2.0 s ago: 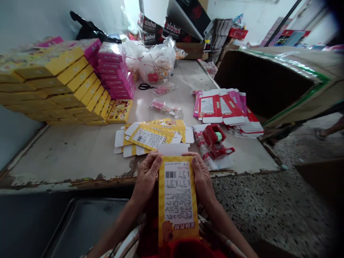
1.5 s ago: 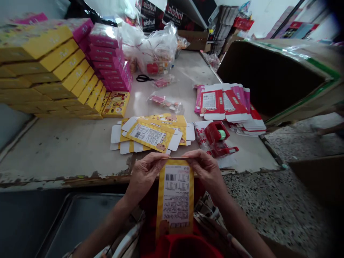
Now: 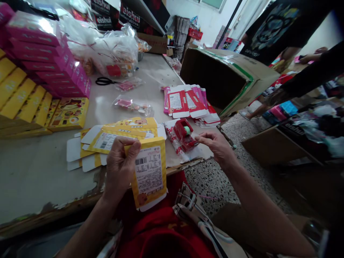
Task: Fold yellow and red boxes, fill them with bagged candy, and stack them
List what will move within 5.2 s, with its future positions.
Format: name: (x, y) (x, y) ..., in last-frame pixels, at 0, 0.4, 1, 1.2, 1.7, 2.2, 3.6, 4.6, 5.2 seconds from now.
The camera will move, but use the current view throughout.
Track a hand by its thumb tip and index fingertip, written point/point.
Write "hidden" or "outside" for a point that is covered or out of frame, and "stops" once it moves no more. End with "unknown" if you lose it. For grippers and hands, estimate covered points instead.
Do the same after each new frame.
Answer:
yellow candy box: (148, 173) (164, 176) (171, 203) (166, 205) (114, 174) (82, 155) (125, 177) (113, 151) (136, 155)
clear bag of candy: (133, 106) (133, 106) (133, 106) (133, 106) (133, 106) hidden (171, 186) (122, 142) (135, 143)
left hand: (140, 143)/(136, 146) (167, 145)/(163, 149) (190, 155)/(185, 160) (192, 174)/(186, 163) unknown
right hand: (195, 138)/(198, 140) (198, 148)/(198, 152) (195, 164)/(183, 151) (191, 168)/(179, 157) (138, 131)/(140, 129) unknown

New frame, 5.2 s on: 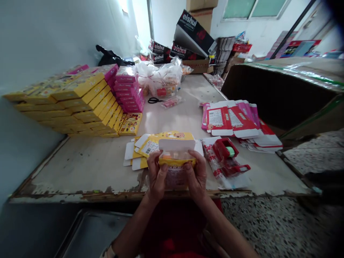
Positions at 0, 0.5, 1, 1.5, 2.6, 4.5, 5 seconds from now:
yellow candy box: (176, 166) (176, 177) (176, 188) (177, 188) (211, 235) (132, 122) (128, 118)
left hand: (164, 164)/(159, 153) (168, 168)/(165, 168) (168, 171)/(167, 168) (168, 183)/(170, 171) (199, 187)/(195, 192) (126, 131)/(130, 124) (123, 133)/(128, 129)
right hand: (187, 165)/(188, 154) (193, 170)/(194, 165) (191, 175)/(182, 165) (190, 179)/(181, 169) (244, 163)/(245, 166) unknown

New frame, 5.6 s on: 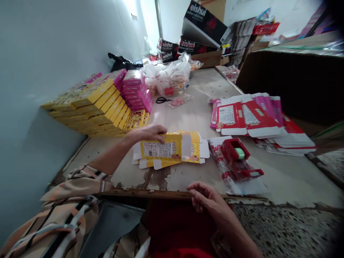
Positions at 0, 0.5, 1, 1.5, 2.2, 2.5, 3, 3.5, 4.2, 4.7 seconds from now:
yellow candy box: (161, 148) (162, 171) (181, 185) (183, 184) (185, 187) (184, 216) (196, 224) (201, 224) (194, 207) (186, 198)
left hand: (165, 144)/(161, 139) (165, 183)/(164, 177) (183, 201)/(178, 182) (186, 192)/(181, 178) (178, 164)/(180, 167) (164, 179)/(162, 168) (184, 173)/(180, 164) (199, 174)/(192, 177) (192, 171)/(182, 166) (190, 169)/(182, 164)
right hand: (190, 189)/(187, 191) (182, 178)/(184, 175) (190, 191)/(192, 197) (183, 187)/(175, 184) (200, 164)/(208, 147) (189, 178)/(187, 163) (205, 177)/(203, 166) (210, 179)/(214, 180) (231, 182)/(229, 164) (248, 165)/(253, 169)

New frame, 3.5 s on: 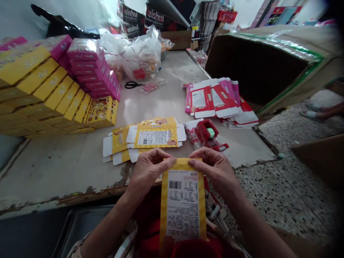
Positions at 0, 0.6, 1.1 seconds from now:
yellow candy box: (183, 204) (175, 192) (166, 186)
left hand: (177, 158)/(171, 163) (170, 157)/(160, 154) (167, 156)/(159, 152)
right hand: (188, 161)/(191, 162) (206, 160)/(203, 144) (218, 142)/(222, 145)

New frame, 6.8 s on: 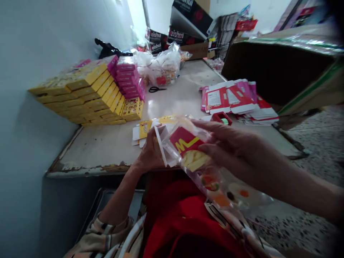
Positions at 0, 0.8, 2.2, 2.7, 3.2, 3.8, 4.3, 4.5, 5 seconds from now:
yellow candy box: (160, 145) (176, 151) (158, 117) (167, 123) (167, 119) (169, 129) (172, 131) (185, 143) (201, 162)
clear bag of candy: hidden hidden (159, 112) (169, 121) hidden hidden hidden hidden hidden
clear bag of candy with red and yellow pack: (207, 166) (214, 176) (159, 112) (169, 121) hidden hidden hidden hidden hidden
left hand: (177, 166)/(160, 127) (176, 164)/(180, 138) (151, 128)/(142, 121) (163, 133)/(157, 126) (163, 126)/(161, 122) (165, 127)/(164, 123) (169, 125)/(163, 123) (180, 132)/(176, 133) (195, 146)/(190, 151)
right hand: (204, 147)/(192, 123) (186, 150)/(187, 146) (167, 120)/(177, 101) (178, 126)/(177, 121) (180, 122)/(175, 108) (177, 124)/(170, 119) (199, 129)/(194, 104) (241, 117)/(238, 120) (241, 129)/(242, 134)

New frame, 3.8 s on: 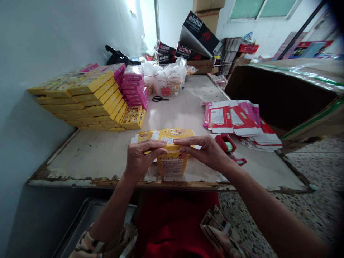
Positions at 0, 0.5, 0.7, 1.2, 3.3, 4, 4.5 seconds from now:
yellow candy box: (172, 161) (175, 161) (189, 180) (204, 201) (132, 109) stops
yellow candy box: (168, 138) (168, 138) (168, 138) (168, 138) (168, 138) (179, 121) (167, 161)
left hand: (166, 149)/(166, 145) (171, 147)/(165, 144) (182, 156)/(177, 157) (197, 172)/(190, 176) (136, 125)/(140, 118) (177, 122)/(172, 119) (169, 172)/(168, 170)
right hand: (179, 149)/(173, 142) (203, 158)/(200, 129) (247, 146)/(243, 146) (247, 159)/(247, 164) unknown

